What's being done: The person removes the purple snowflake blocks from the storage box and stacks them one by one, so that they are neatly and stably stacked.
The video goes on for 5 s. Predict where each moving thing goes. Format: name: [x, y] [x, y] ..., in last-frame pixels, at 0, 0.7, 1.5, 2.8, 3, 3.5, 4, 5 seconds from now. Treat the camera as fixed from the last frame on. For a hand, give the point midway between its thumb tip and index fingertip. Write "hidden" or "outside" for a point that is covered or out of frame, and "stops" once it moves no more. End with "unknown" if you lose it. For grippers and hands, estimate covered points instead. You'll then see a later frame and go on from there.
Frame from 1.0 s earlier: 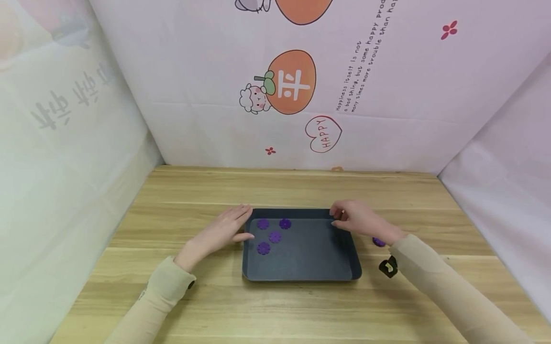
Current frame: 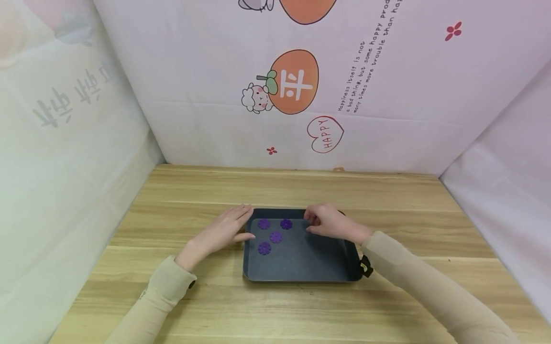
right hand: [312, 225] [303, 225] [297, 226] stops

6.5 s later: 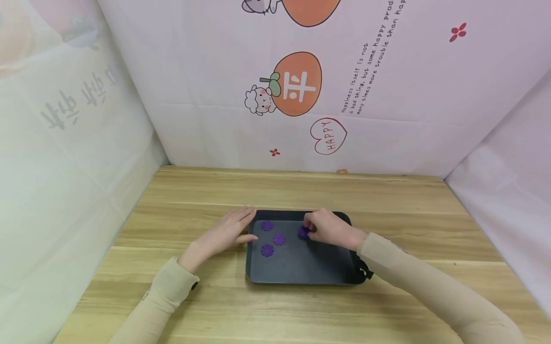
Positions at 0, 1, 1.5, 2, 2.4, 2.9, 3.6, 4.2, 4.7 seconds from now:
purple snowflake block: [304, 232] [329, 227] [343, 225] [356, 228] [368, 231] [380, 234] [384, 241] stops
right hand: [312, 232] [339, 228] [352, 228] [365, 231] [377, 234] [388, 238] [394, 244] stops

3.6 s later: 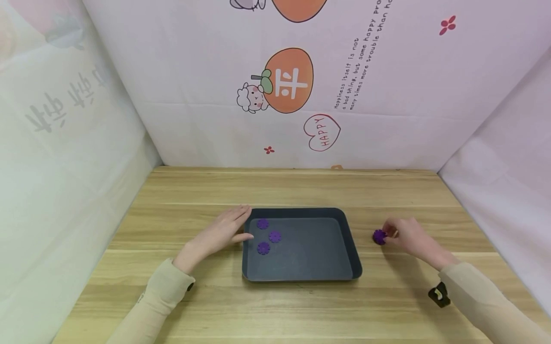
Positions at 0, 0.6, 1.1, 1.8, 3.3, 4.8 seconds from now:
right hand: [389, 238] [389, 239] [390, 239] [390, 240] [352, 218] [308, 220]

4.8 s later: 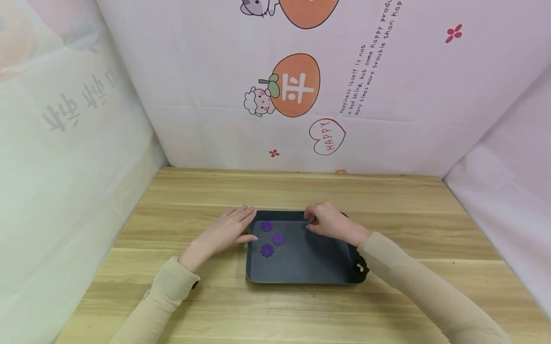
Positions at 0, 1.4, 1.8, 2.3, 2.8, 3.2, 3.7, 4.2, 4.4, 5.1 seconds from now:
purple snowflake block: [278, 239] [278, 239] [278, 239] [278, 238] [279, 238] [279, 238] [287, 234] [304, 233] [311, 231] [341, 225]
right hand: [312, 223] [288, 238] [287, 238] [286, 237] [286, 237] [287, 237] [296, 232] [313, 233] [321, 231] [350, 227]

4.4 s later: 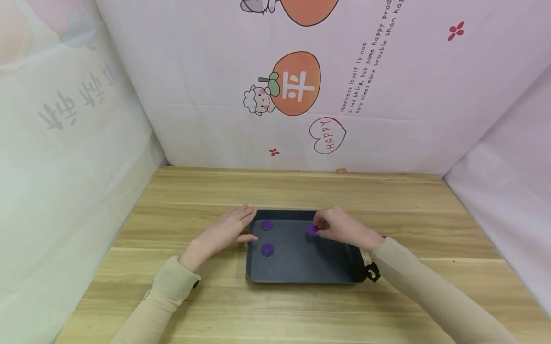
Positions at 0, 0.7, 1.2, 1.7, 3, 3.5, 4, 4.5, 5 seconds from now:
purple snowflake block: [312, 230] [342, 225] [363, 228] [376, 231] [384, 241] stops
right hand: [322, 231] [351, 226] [372, 230] [384, 235] [396, 243] [395, 243] [395, 241] [383, 236] [368, 231]

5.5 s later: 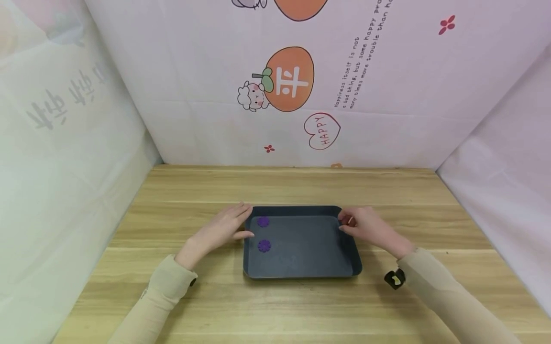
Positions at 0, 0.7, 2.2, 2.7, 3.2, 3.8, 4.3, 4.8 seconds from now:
right hand: [345, 225] [320, 227] [281, 220] [274, 220] [271, 223] stops

